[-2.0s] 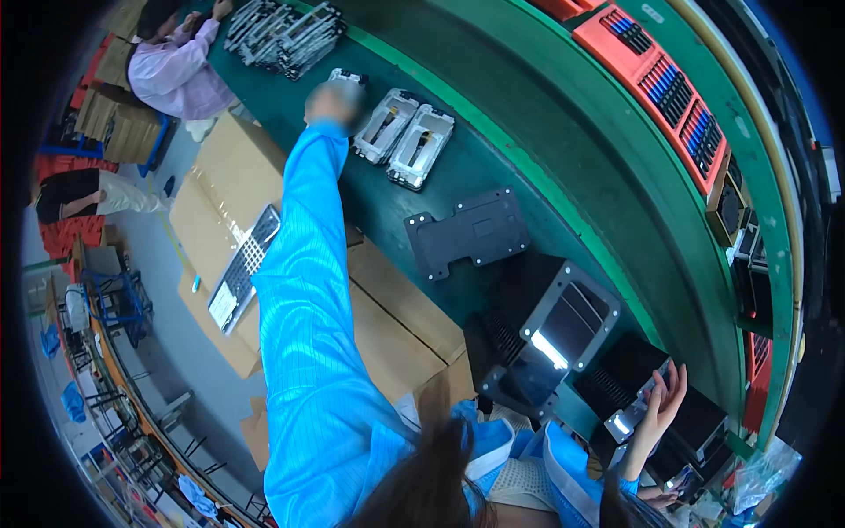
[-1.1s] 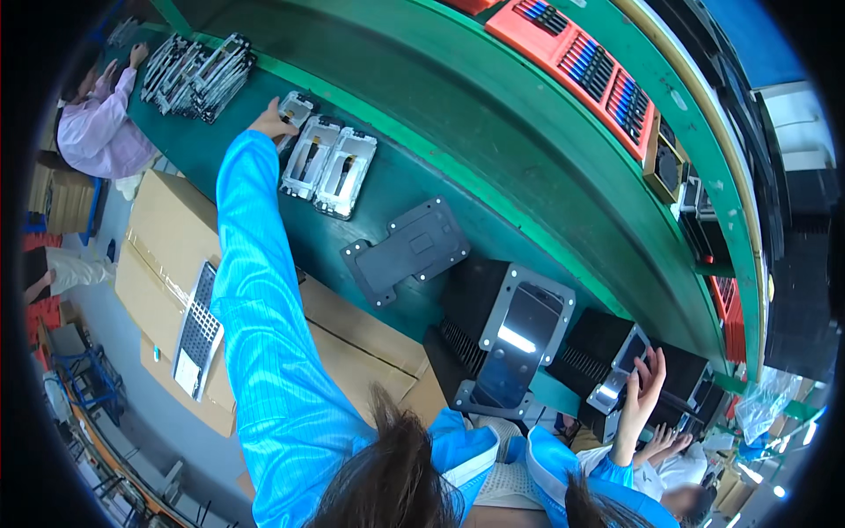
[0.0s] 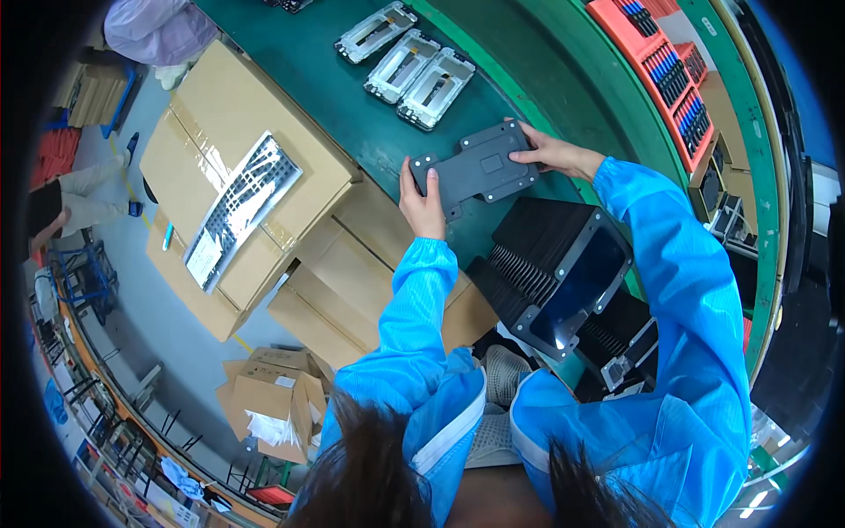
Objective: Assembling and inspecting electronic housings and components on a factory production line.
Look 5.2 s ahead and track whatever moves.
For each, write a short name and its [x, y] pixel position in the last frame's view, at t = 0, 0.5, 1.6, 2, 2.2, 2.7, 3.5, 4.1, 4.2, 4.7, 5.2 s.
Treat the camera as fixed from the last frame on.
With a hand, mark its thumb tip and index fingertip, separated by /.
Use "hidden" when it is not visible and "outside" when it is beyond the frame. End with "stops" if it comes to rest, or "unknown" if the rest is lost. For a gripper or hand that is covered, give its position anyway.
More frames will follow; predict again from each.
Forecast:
stack of black plastic trays: [475, 169] [463, 169] [623, 456] [600, 436] [610, 422] [624, 402] [626, 408] [624, 409] [623, 410] [622, 407] [622, 400]
left hand: [431, 170]/[408, 158] [414, 175]/[401, 160] [604, 450]/[630, 406] [612, 418]/[620, 400] [617, 405]/[621, 390] [618, 392]/[622, 378] [619, 402]/[624, 394] [609, 412]/[615, 398] [607, 411]/[614, 398] [619, 398]/[624, 389] [622, 389]/[624, 381]
right hand: [510, 154]/[505, 126] [501, 155]/[497, 149] [606, 487]/[640, 444] [610, 451]/[606, 438] [628, 433]/[623, 421] [642, 404]/[643, 396] [641, 411]/[643, 406] [642, 409]/[643, 403] [641, 408]/[643, 402] [635, 410]/[636, 407] [633, 407]/[635, 404]

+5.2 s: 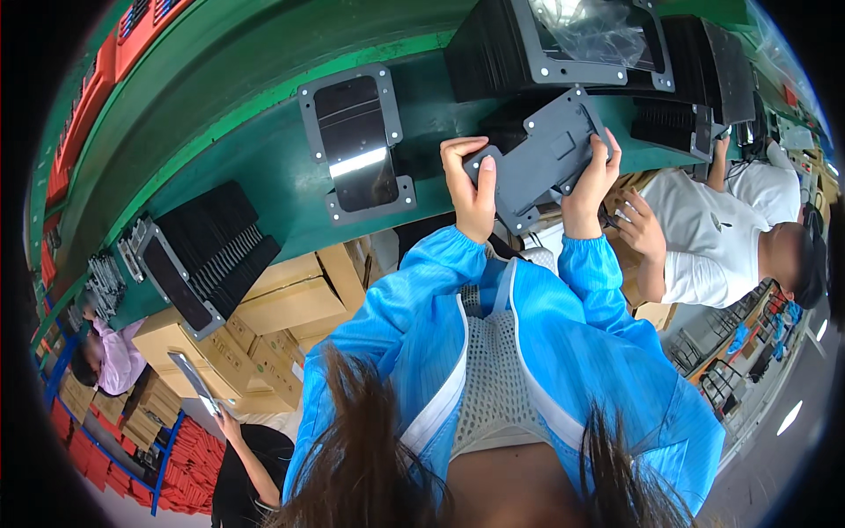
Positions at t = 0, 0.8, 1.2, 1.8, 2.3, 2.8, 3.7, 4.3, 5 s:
stack of black plastic trays: [539, 158] [622, 157] [658, 168] stops
short stack of black plastic trays: [502, 129] [576, 145] [603, 171] stops
phone screen with silver back: [355, 143] [355, 143] [355, 143] [358, 131] [423, 108] [380, 113] [256, 209] [251, 235] [251, 235]
phone screen with silver back: [174, 282] [174, 282] [174, 282] [174, 282] [174, 282] [174, 282] [174, 282] [186, 259] [179, 250]
left hand: [488, 159]/[481, 145] [595, 129]/[594, 125] [586, 192]/[587, 162] [354, 187]/[340, 163] [367, 185]/[352, 158] [201, 314]/[190, 307] [195, 290]/[201, 276] stops
right hand: [597, 137]/[603, 127] [656, 160]/[664, 160] [655, 213]/[677, 197] [341, 153]/[380, 83] [411, 101]/[408, 89] [391, 136]/[390, 121] [220, 203]/[236, 166] [201, 270]/[208, 228] [180, 254]/[193, 237]

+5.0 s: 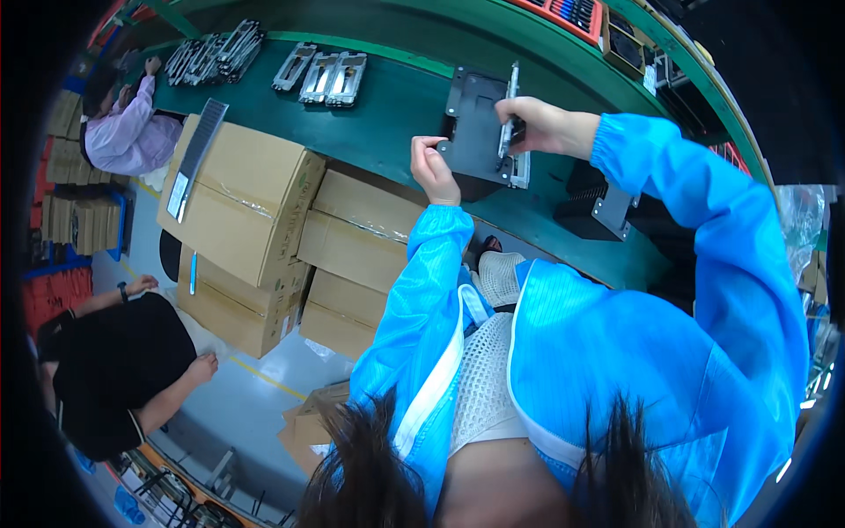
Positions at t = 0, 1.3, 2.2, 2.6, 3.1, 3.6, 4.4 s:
phone screen with silver back: [508, 112] [515, 155] stops
few empty black plastic trays: [473, 125] [477, 117] [631, 184] [620, 190] [637, 190] [627, 259] [622, 249]
left hand: [430, 148]/[441, 143] [400, 148]/[428, 148] [534, 195]/[542, 185] [570, 221]/[577, 198] [577, 229]/[583, 201] stops
right hand: [489, 113]/[488, 119] [455, 173]/[456, 140] [591, 225]/[604, 191] [588, 224]/[597, 194] [609, 225]/[621, 195] [599, 266]/[613, 250] [583, 193]/[623, 175]

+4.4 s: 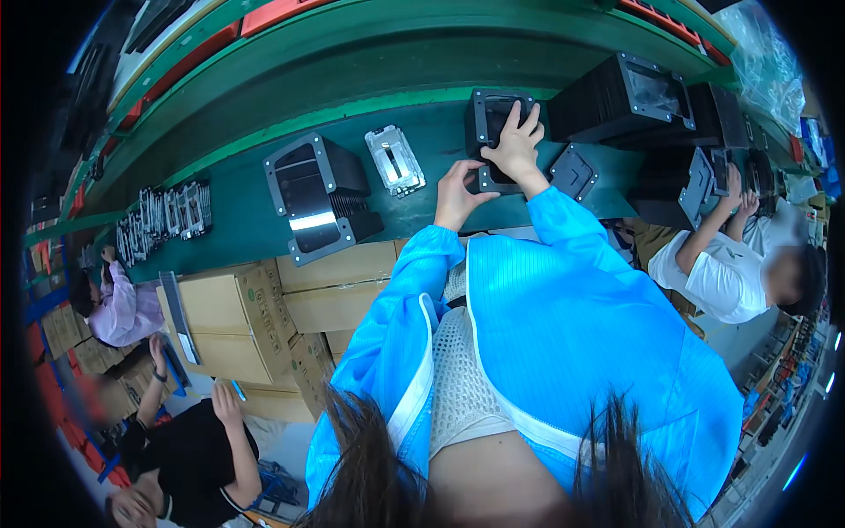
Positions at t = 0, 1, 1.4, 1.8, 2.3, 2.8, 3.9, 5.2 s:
left hand: [495, 193]/[482, 165] [481, 166]/[486, 161] [483, 168]/[488, 163] [491, 167]/[477, 151] [518, 163]/[473, 112] [512, 166]/[467, 112] [504, 164]/[465, 112] [474, 164]/[478, 153]
right hand: [483, 152]/[518, 105] [487, 154]/[520, 103] [488, 155]/[520, 103] [532, 148]/[547, 130] [516, 200]/[517, 171] [517, 97]/[506, 92] [522, 102]/[507, 100] [483, 150]/[500, 159]

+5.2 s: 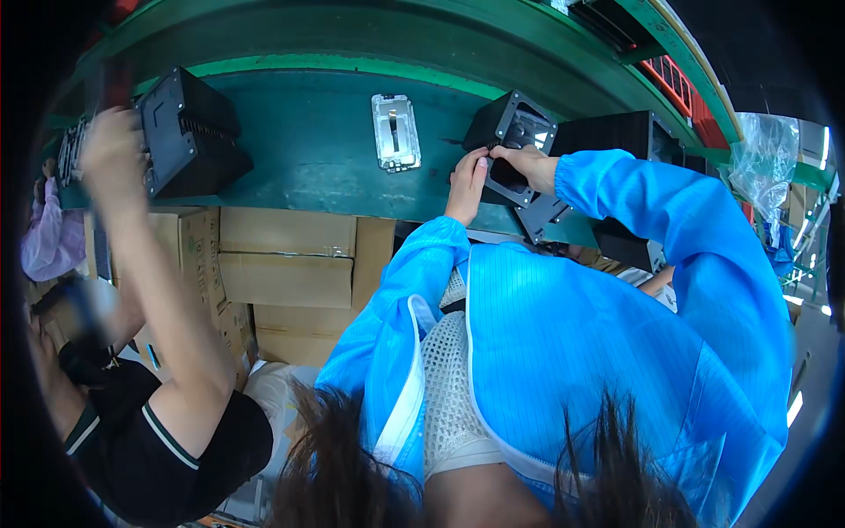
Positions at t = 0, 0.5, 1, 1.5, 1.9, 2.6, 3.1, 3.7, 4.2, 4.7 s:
left hand: [482, 161]/[485, 152] [483, 159]/[486, 152] [481, 160]/[485, 153] [476, 159]/[482, 153] [477, 159]/[482, 153] [508, 184]/[456, 155] [523, 196]/[450, 165] [525, 199]/[452, 164] [512, 181]/[481, 127] [510, 170]/[507, 101]
right hand: [491, 150]/[499, 164] [499, 150]/[508, 167] [528, 171]/[506, 154] [528, 176]/[496, 156] [527, 175]/[496, 154] [514, 161]/[489, 145] [528, 170]/[489, 148] [532, 170]/[493, 151] [529, 175]/[533, 142] [541, 123]/[538, 117]

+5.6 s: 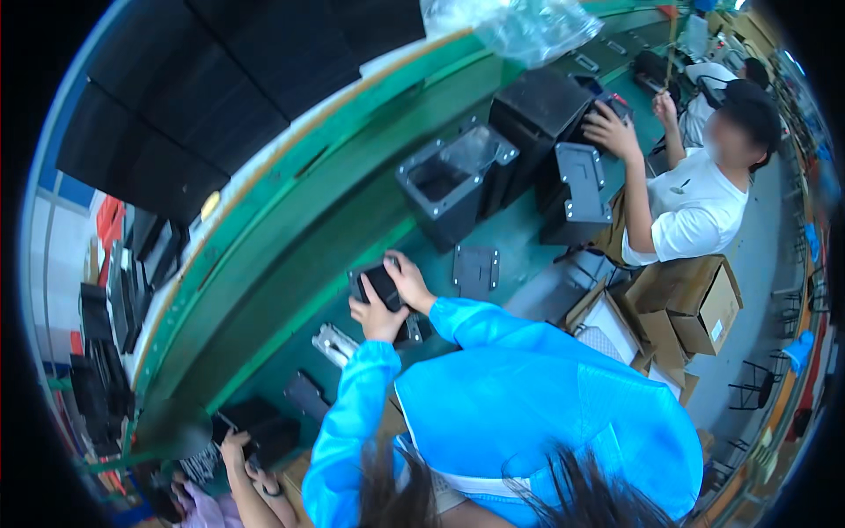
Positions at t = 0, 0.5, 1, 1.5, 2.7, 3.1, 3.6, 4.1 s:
left hand: [406, 309]/[361, 276] [381, 302]/[373, 287] [196, 419]/[164, 389] [135, 472]/[115, 460] [388, 354]/[379, 339] [395, 349]/[383, 332] [393, 351]/[382, 334] [347, 328]/[351, 317]
right hand: [387, 261]/[390, 252] [414, 303]/[415, 292] [460, 327]/[453, 323] [438, 338]/[432, 330] [414, 370]/[400, 367] [409, 364]/[396, 361] [407, 371]/[395, 370] [419, 366]/[407, 362]

